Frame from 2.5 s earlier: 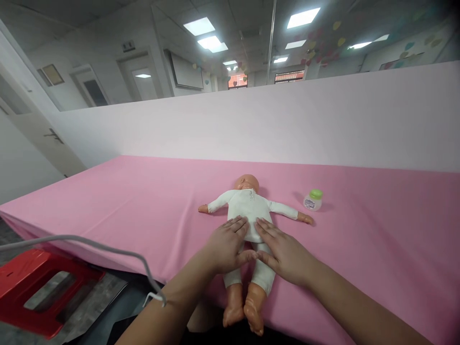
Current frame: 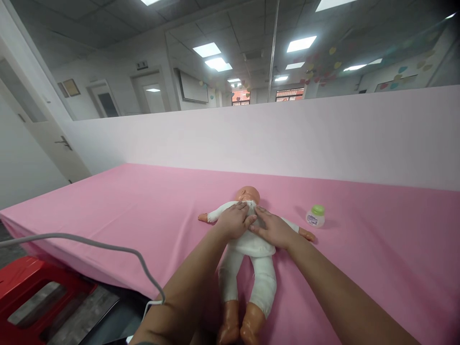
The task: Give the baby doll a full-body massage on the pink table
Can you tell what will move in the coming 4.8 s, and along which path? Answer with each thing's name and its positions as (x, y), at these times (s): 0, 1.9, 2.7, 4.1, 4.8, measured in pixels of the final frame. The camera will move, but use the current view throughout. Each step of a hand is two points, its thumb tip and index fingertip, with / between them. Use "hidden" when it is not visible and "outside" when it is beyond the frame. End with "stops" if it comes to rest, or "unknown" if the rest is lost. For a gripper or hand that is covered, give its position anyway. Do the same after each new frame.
right hand: (250, 227)/(253, 207) (250, 228)/(260, 218) (254, 276)/(258, 246) (246, 240)/(251, 222) (249, 227)/(253, 213)

